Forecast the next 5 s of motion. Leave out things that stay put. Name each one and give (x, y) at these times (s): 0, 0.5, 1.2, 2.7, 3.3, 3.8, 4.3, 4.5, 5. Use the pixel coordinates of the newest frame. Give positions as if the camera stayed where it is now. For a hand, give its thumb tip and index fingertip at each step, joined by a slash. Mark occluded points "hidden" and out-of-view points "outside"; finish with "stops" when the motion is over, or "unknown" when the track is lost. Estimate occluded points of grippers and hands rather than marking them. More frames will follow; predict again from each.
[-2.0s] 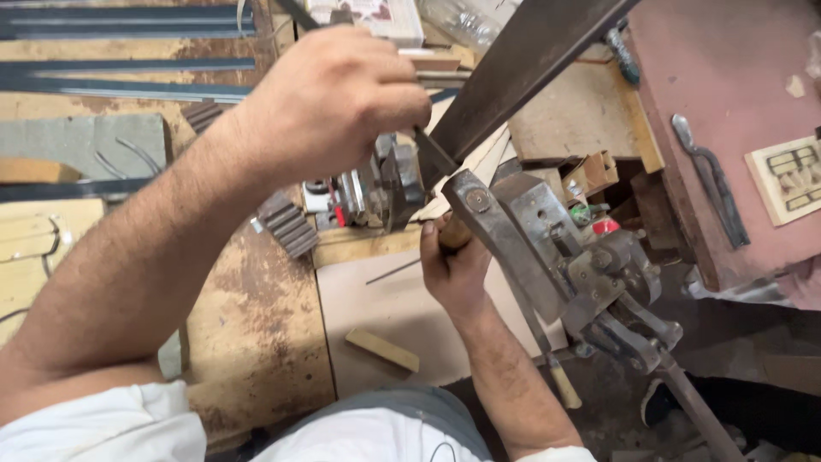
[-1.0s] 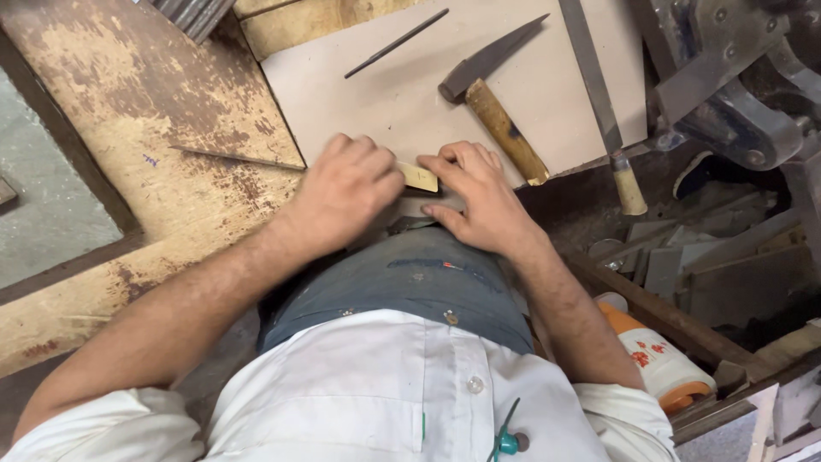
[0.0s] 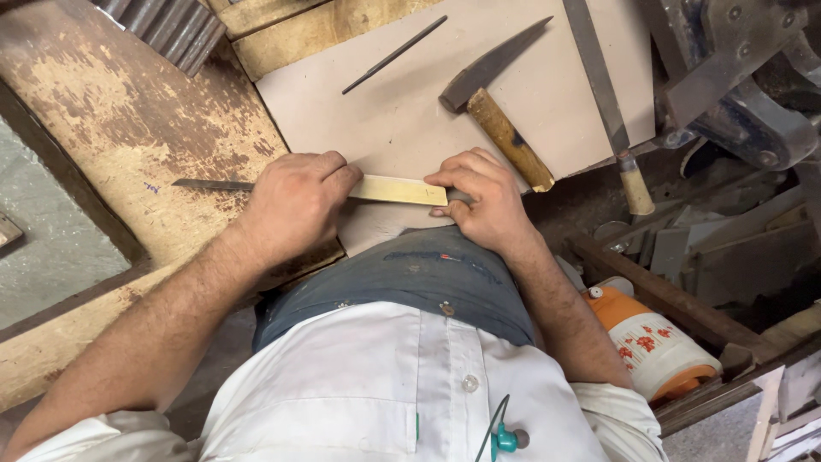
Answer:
dark steel strip: (246, 187) (262, 194) (357, 195) (512, 55) outside outside outside outside outside
small pale wooden block: (398, 190) (411, 185) (415, 188) (423, 182) stops
long steel lever of bending machine: (812, 199) (812, 199) (812, 199) (812, 199) (798, 280) (792, 292) (780, 293) (787, 292) (762, 282)
left hand: (338, 197)/(352, 175) (354, 200)/(365, 176) (327, 206)/(349, 186) (458, 81)/(512, 62) outside outside outside outside outside
right hand: (442, 203)/(431, 180) (436, 197)/(435, 169) (446, 194)/(448, 170) (726, 184)/(817, 156) (754, 245)/(764, 245) (745, 255)/(751, 246) (745, 248)/(738, 243) (746, 260)/(742, 250) (705, 236)/(713, 235)

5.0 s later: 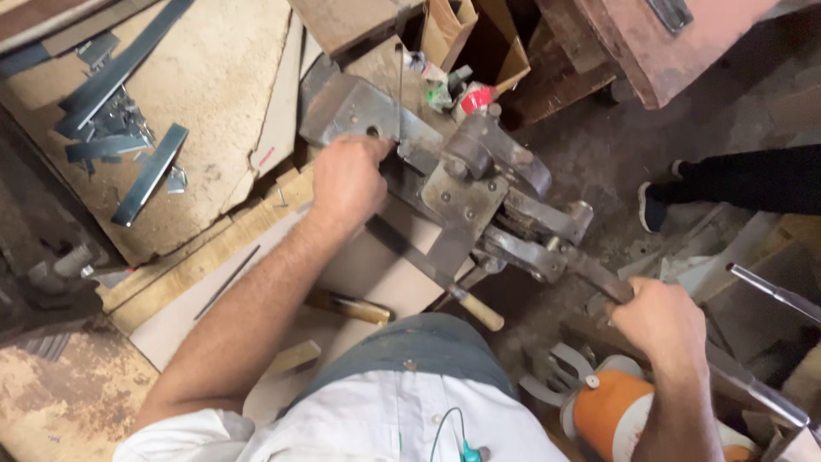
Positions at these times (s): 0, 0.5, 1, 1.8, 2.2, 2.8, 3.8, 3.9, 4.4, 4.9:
dark steel strip: (399, 132) (316, 298) (229, 374) (276, 315) (293, 308) (309, 263) (381, 130) (385, 128) (385, 126) (402, 131)
small pale wooden block: (293, 358) (293, 358) (284, 390) (299, 384) (310, 376) (309, 347) stops
long steel lever of bending machine: (680, 331) (652, 321) (652, 321) (652, 321) (652, 321) (652, 321) (692, 318) (675, 328) (670, 323) (682, 327)
left hand: (370, 169)/(391, 147) (279, 320)/(305, 305) (216, 411)/(210, 402) (312, 364)/(308, 346) (321, 358)/(315, 338) (315, 316)/(304, 298) (365, 169)/(372, 160) (366, 169)/(372, 160) (363, 163)/(374, 151) (369, 158)/(378, 152)
right hand: (608, 303)/(624, 297) (537, 287)/(561, 271) (342, 379)/(310, 351) (340, 409)/(323, 366) (345, 401)/(335, 355) (384, 342)/(384, 304) (636, 310)/(666, 301) (610, 305)/(643, 303) (614, 305)/(640, 304) (620, 311)/(650, 308)

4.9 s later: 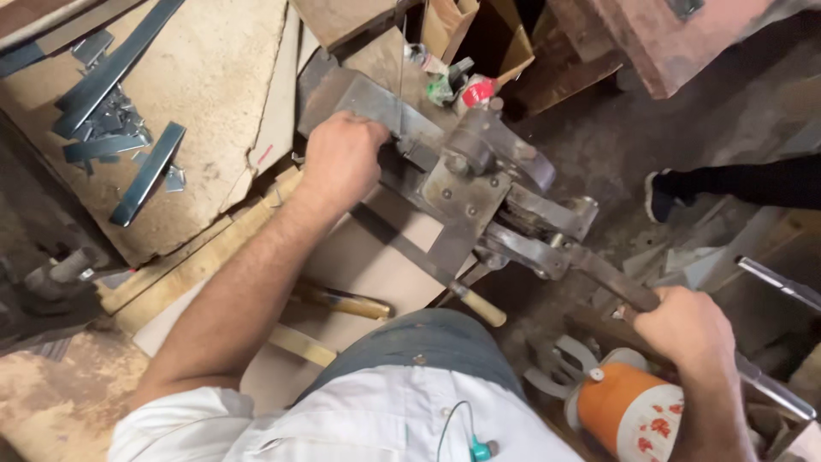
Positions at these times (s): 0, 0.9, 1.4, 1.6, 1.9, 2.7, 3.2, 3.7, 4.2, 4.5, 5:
dark steel strip: (400, 126) (388, 195) (230, 284) (239, 286) (265, 283) (285, 285) (288, 305) (267, 391) (301, 379) (346, 201) (379, 128)
small pale wooden block: (300, 344) (300, 344) (305, 350) (295, 335) (266, 364) (278, 366) (286, 381) (291, 399) (276, 360) stops
long steel lever of bending machine: (686, 329) (648, 351) (648, 351) (648, 351) (648, 351) (648, 351) (648, 351) (648, 351) (648, 351) (669, 325) (709, 312)
left hand: (366, 154)/(375, 148) (366, 232)/(362, 219) (226, 313)/(234, 285) (235, 313)/(247, 287) (253, 312)/(269, 282) (269, 315)/(286, 287) (281, 334)/(287, 324) (262, 375)/(251, 374) (252, 408)/(277, 381) (320, 245)/(339, 228) (358, 153)/(371, 136)
right hand: (622, 312)/(653, 308) (528, 293)/(557, 276) (322, 351)/(320, 319) (306, 350)/(317, 308) (290, 389)/(297, 334) (304, 392)/(295, 311) (352, 377)/(307, 334) (346, 360)/(312, 350) (392, 316)/(374, 294) (589, 283)/(631, 240) (684, 319)/(697, 299)

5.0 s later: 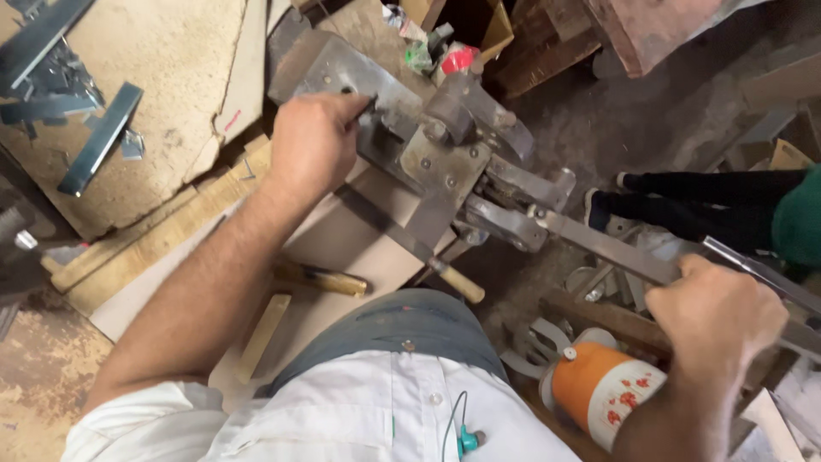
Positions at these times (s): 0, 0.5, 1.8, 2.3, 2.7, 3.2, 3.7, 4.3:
dark steel strip: (371, 100) (365, 95) (369, 87) (370, 89) (372, 70) (310, 231) (237, 350) (246, 323)
small pale wooden block: (263, 336) (263, 336) (263, 336) (263, 336) (263, 336) (264, 347) (265, 357) (288, 351)
long steel lever of bending machine: (693, 285) (674, 307) (691, 298) (686, 293) (681, 287) (676, 283) stops
left hand: (349, 126)/(363, 108) (345, 127)/(364, 106) (332, 114)/(356, 103) (332, 111)/(358, 102) (336, 99)/(363, 83) (282, 332)/(309, 312) (242, 377)/(222, 356) (259, 352)/(251, 345)
right hand: (669, 293)/(681, 273) (592, 274)/(624, 275) (623, 280)/(631, 267) (626, 276)/(633, 266) (612, 263)/(621, 253) (494, 268)/(511, 255) (318, 336)/(281, 304) (318, 346)/(306, 321)

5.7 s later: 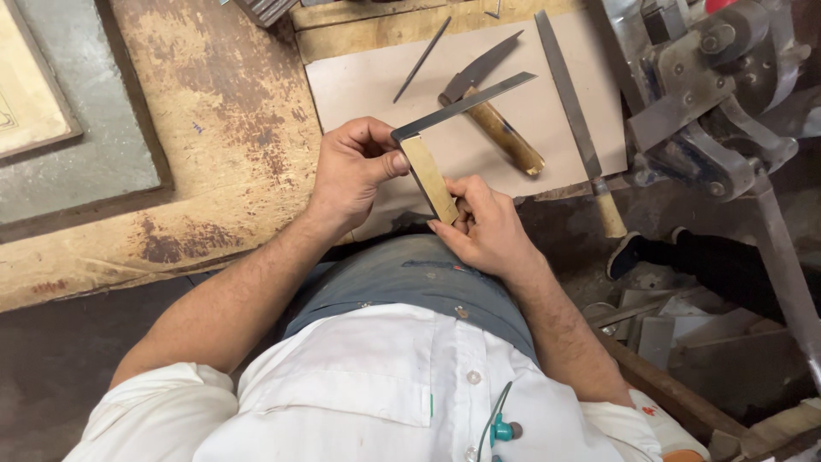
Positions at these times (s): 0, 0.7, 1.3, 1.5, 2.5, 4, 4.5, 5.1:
dark steel strip: (413, 128) (436, 90) (429, 74) (490, 32) outside outside (429, 5) (440, 55)
small pale wooden block: (428, 177) (457, 145) (452, 156) (440, 157) (408, 154) (408, 154) (434, 173) (449, 107)
long steel lever of bending machine: (792, 282) (792, 282) (792, 282) (792, 282) (797, 307) (801, 286) stops
left hand: (410, 157)/(402, 143) (430, 119)/(419, 114) (429, 95)/(426, 80) (471, 72)/(476, 47) outside (550, 20)/(545, 4) (418, 13)/(427, 6) (430, 63)/(441, 52)
right hand: (433, 225)/(447, 185) (448, 205)/(462, 166) (455, 193)/(461, 167) (452, 186)/(461, 159) (728, 284)/(743, 286) (625, 194)/(655, 178) (431, 190)/(443, 164) (414, 148)/(455, 112)

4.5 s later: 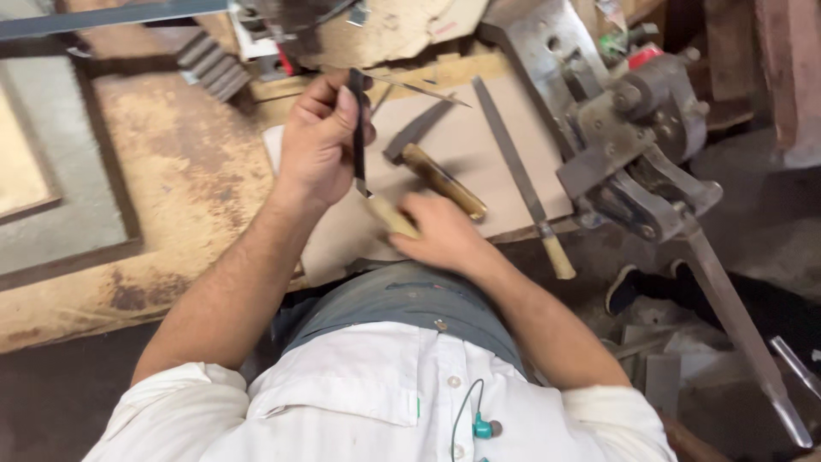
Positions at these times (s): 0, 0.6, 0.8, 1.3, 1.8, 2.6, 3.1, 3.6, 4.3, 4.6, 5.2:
dark steel strip: (359, 82) (375, 121) (374, 127) (382, 138) (391, 142) (399, 146) (401, 147) (402, 145) stops
small pale wooden block: (393, 218) (383, 164) (380, 174) (380, 188) (385, 190) (383, 190) (385, 188) (386, 188) (396, 188) stops
left hand: (349, 90)/(360, 82) (366, 128)/(377, 117) (362, 138)/(375, 126) (359, 149)/(375, 140) (370, 146)/(400, 150) (372, 147)/(394, 153) (373, 149)/(380, 158) (371, 148)/(391, 150) (385, 158)/(388, 139) stops
right hand: (394, 233)/(403, 209) (360, 200)/(394, 166) (358, 218)/(395, 168) (361, 227)/(399, 176) (366, 229)/(402, 174) (364, 231)/(398, 168) (386, 230)/(395, 166) (376, 233)/(404, 165) (394, 234)/(400, 204) (393, 234)/(403, 190) (392, 229)/(405, 173)

